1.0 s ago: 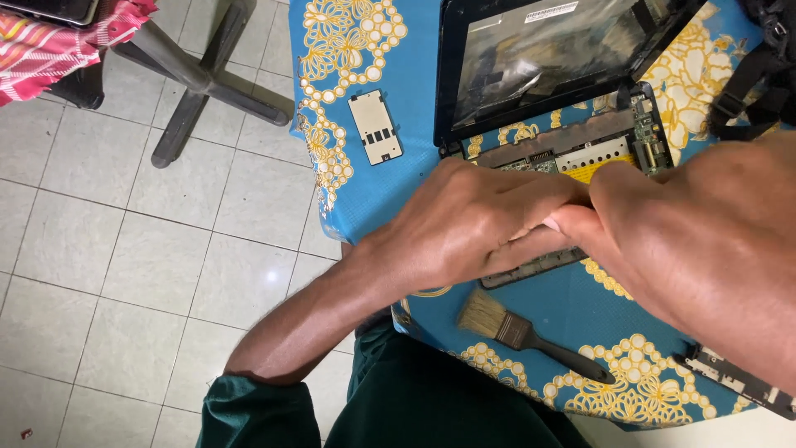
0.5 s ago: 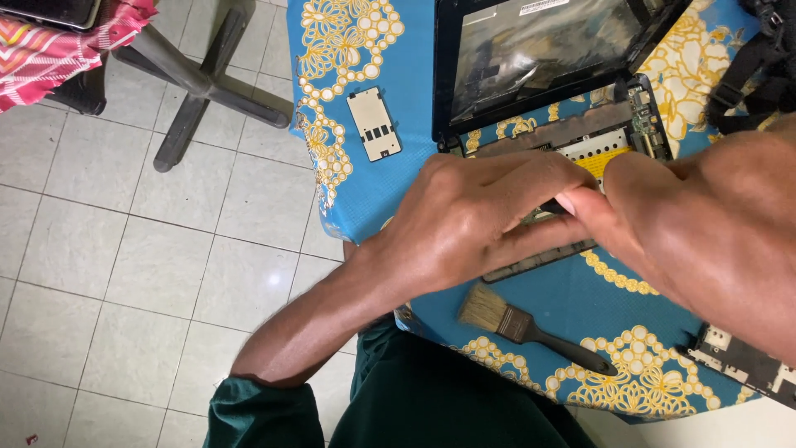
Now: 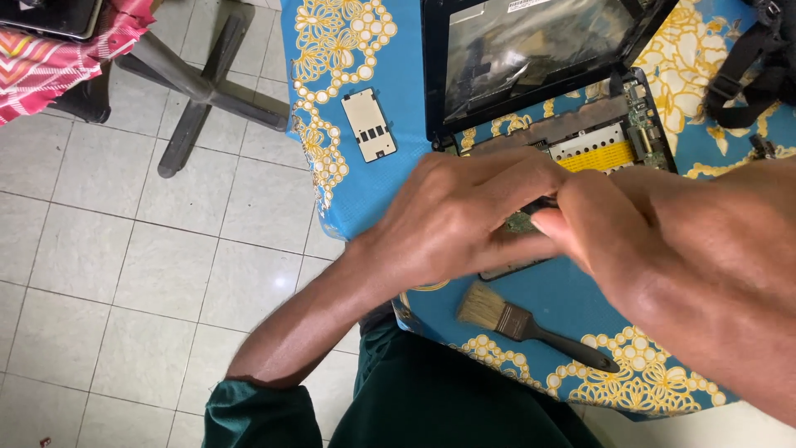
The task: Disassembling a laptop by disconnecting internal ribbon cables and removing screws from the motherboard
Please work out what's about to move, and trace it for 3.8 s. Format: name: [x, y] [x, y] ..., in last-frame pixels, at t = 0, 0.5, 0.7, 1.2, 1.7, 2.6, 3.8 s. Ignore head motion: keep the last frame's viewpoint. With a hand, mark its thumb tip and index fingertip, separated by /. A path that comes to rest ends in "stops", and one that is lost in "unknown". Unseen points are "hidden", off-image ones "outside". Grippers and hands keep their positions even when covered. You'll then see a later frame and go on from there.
paintbrush with dark handle: [530, 327] [530, 327] [530, 327] [530, 327] [674, 221] [739, 107] outside
screwdriver with blue cap: [540, 205] [541, 201] [537, 209] [518, 163] [478, 179] [481, 221] hidden
left hand: [576, 247]/[562, 199] [538, 217]/[577, 171] [563, 234]/[565, 199] [528, 186]/[552, 133] [519, 190]/[538, 167] [502, 216]/[522, 201] unknown
right hand: [570, 253]/[618, 227] [572, 251]/[604, 188] [563, 273]/[576, 183] [574, 377]/[598, 345] [734, 282]/[714, 246] [771, 136]/[766, 116] outside

